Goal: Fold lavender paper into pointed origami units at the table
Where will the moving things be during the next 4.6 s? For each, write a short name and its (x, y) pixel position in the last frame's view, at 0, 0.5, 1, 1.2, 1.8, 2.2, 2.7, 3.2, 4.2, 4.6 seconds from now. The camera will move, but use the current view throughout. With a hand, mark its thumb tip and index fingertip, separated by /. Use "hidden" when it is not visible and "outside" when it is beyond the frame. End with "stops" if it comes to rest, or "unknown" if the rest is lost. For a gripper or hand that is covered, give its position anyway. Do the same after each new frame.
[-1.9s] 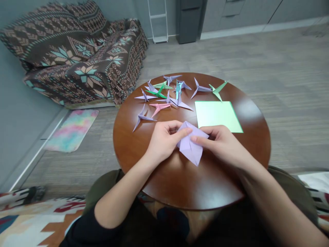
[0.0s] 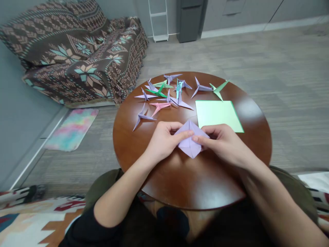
lavender folded origami paper: (191, 139) (191, 140) (190, 141) (189, 141) (192, 130) (191, 134) (191, 136) (189, 139) (185, 144) (184, 145)
left hand: (197, 135)/(192, 135) (196, 134)/(191, 137) (198, 136)/(190, 139) (197, 134)/(190, 138) (193, 129)/(191, 126) (192, 131)/(192, 120) (192, 133)/(194, 132) (193, 134)/(194, 134) (196, 132)/(194, 132) (195, 130)/(192, 128)
right hand: (189, 141)/(195, 145) (189, 141)/(195, 147) (187, 142)/(193, 148) (188, 143)/(193, 146) (194, 131)/(208, 123) (193, 131)/(197, 129) (192, 135)/(199, 141) (189, 137)/(196, 145) (185, 138)/(193, 147) (185, 139)/(194, 144)

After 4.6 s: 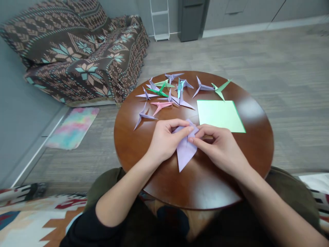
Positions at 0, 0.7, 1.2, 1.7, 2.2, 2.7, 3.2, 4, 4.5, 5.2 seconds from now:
lavender folded origami paper: (186, 144) (191, 147) (191, 148) (196, 149) (200, 151) (201, 153) (203, 155) (201, 153) (200, 153) (192, 151)
left hand: (197, 129)/(194, 128) (201, 131)/(193, 129) (197, 127)/(192, 129) (192, 127)/(187, 133) (188, 135)/(186, 137) (187, 136)/(185, 139) (186, 137)/(186, 138) (200, 140)/(192, 141) (202, 135)/(192, 135) (180, 138)/(182, 140)
right hand: (187, 139)/(196, 144) (192, 134)/(194, 138) (192, 135)/(194, 139) (197, 139)/(196, 141) (197, 141)/(198, 144) (198, 143)/(198, 146) (199, 145)/(198, 148) (196, 137)/(195, 140) (198, 139)/(197, 141) (197, 145)/(199, 149)

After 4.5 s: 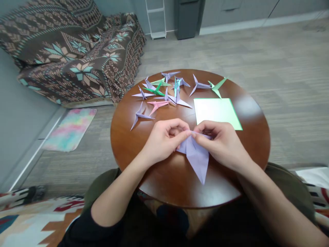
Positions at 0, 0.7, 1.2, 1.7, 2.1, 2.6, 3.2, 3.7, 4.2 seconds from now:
lavender folded origami paper: (196, 152) (189, 150) (189, 146) (196, 150) (190, 143) (186, 119) (185, 137) (189, 140) (191, 147)
left hand: (197, 134)/(188, 135) (176, 138)/(178, 140) (173, 128)/(175, 129) (193, 138)/(187, 142) (186, 131)/(181, 134) (175, 123)/(173, 126) (183, 132)/(189, 132) (181, 128)/(189, 133) (180, 135)/(195, 139)
right hand: (194, 138)/(193, 140) (193, 144)/(196, 148) (196, 142)/(197, 145) (193, 140)/(190, 142) (197, 140)/(200, 142) (192, 130)/(195, 124) (193, 131)/(190, 136) (193, 132)/(190, 134) (191, 133)/(191, 139)

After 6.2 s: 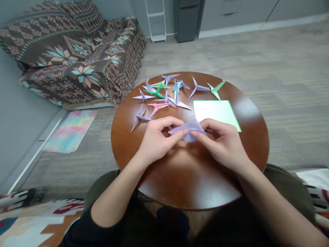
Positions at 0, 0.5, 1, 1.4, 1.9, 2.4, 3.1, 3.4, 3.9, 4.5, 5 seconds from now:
lavender folded origami paper: (189, 130) (190, 134) (189, 137) (185, 137) (185, 138) (192, 134) (178, 123) (187, 127) (193, 127) (185, 127) (185, 130)
left hand: (189, 132)/(187, 130) (192, 134)/(188, 135) (189, 138)/(189, 140) (186, 135)/(183, 137) (190, 140)/(187, 143) (179, 132)/(178, 132) (175, 121)/(170, 123) (185, 126)/(176, 123) (189, 138)/(186, 129) (186, 136)/(181, 129) (187, 136)/(184, 135)
right hand: (191, 134)/(192, 137) (194, 135)/(196, 140) (194, 138)/(194, 141) (200, 136)/(201, 141) (190, 140)/(194, 143) (199, 134)/(201, 137) (205, 125)/(206, 124) (194, 132)/(206, 111) (191, 137)/(199, 121) (189, 138)/(192, 131) (194, 136)/(192, 135)

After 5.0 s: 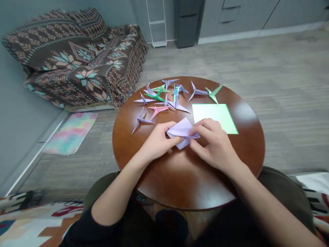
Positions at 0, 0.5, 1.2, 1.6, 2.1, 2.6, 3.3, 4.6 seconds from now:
lavender folded origami paper: (184, 132) (186, 131) (189, 134) (191, 138) (191, 143) (183, 133) (191, 134) (182, 140)
left hand: (185, 138)/(182, 137) (183, 132)/(182, 126) (186, 133)/(183, 134) (182, 136)/(183, 137) (187, 139)/(188, 142) (175, 129)/(174, 130) (178, 137)/(184, 121) (183, 134)/(181, 133)
right hand: (192, 138)/(191, 137) (195, 133)/(196, 135) (193, 133)/(193, 137) (192, 136)/(193, 141) (189, 139)/(192, 143) (202, 130)/(204, 134) (194, 130)/(196, 133) (191, 141)/(185, 141)

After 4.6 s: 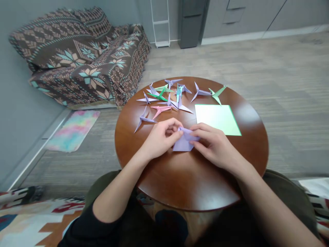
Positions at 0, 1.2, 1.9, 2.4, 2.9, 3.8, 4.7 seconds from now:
lavender folded origami paper: (185, 140) (190, 141) (187, 137) (188, 133) (193, 138) (188, 145) (188, 137)
left hand: (186, 134)/(184, 133) (181, 142)/(190, 127) (179, 135)/(185, 123) (177, 131)/(182, 115) (182, 132)/(191, 120) (198, 159)/(201, 123) (195, 140)/(194, 134)
right hand: (194, 141)/(188, 141) (209, 139)/(202, 146) (205, 136)/(203, 143) (198, 131)/(197, 131) (196, 136)/(193, 129) (190, 143)/(188, 141) (197, 130)/(201, 128)

